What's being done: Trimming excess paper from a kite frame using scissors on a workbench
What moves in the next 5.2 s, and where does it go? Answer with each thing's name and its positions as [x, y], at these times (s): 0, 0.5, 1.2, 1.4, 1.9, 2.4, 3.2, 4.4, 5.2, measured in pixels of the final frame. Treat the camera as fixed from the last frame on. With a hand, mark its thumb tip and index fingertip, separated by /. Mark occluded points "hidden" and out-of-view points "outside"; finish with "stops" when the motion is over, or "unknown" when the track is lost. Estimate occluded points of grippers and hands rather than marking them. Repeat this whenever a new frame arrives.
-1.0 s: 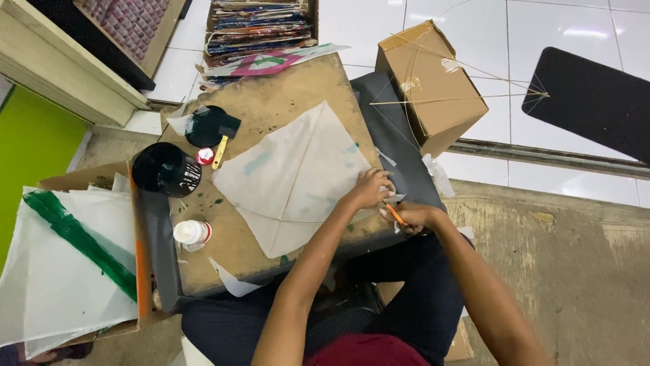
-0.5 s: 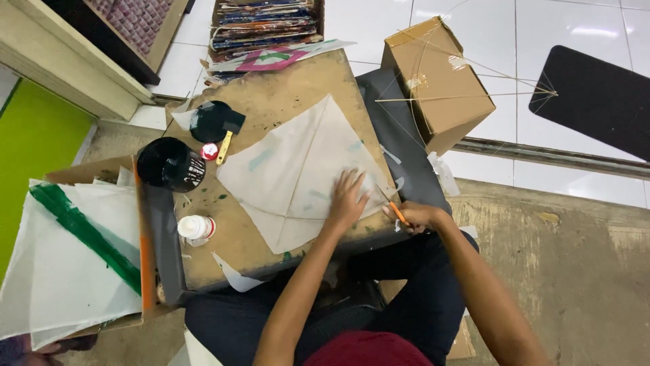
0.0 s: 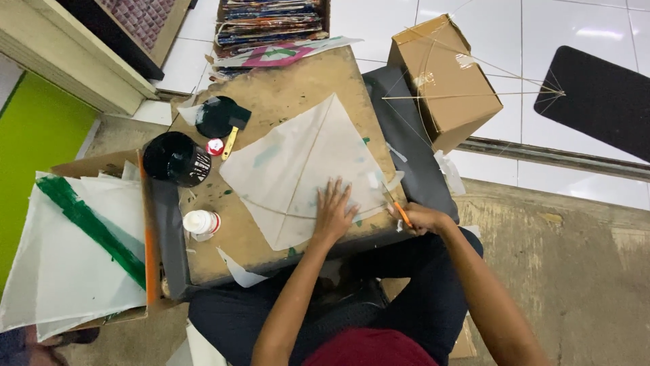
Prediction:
orange-handled scissors: [398, 208] [406, 211] [412, 218] [410, 219] [403, 226] [407, 231] [389, 223] stops
left hand: [360, 205]/[351, 184] [367, 220]/[358, 211] [362, 222]/[355, 219] [368, 235]/[357, 223] [358, 224]/[352, 223] [363, 223]/[355, 223] [361, 224]/[353, 222] [354, 210]/[351, 203] [348, 210]/[350, 200]
right hand: [386, 216]/[404, 228] [398, 221]/[412, 232] [402, 226]/[414, 245] [400, 225]/[412, 245] [395, 232]/[409, 252] [399, 238]/[415, 260] [378, 224]/[387, 239] [370, 224]/[392, 247] [372, 227]/[386, 240]

